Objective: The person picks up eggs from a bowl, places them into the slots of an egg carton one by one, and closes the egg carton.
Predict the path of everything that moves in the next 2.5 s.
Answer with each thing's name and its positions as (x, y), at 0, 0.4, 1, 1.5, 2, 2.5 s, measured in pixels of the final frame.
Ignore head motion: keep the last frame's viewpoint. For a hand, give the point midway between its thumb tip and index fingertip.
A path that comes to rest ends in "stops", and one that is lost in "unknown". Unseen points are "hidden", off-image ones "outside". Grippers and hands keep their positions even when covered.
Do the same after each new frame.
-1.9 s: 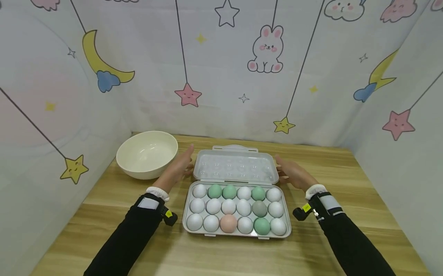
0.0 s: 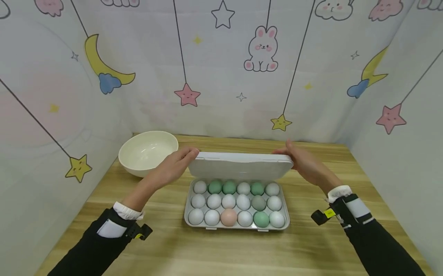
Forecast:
white plastic egg carton with hinged lid: (238, 187) (239, 198) (236, 203) stops
left hand: (196, 151) (206, 180) (213, 210) (214, 217) stops
right hand: (274, 147) (266, 172) (252, 209) (250, 218) stops

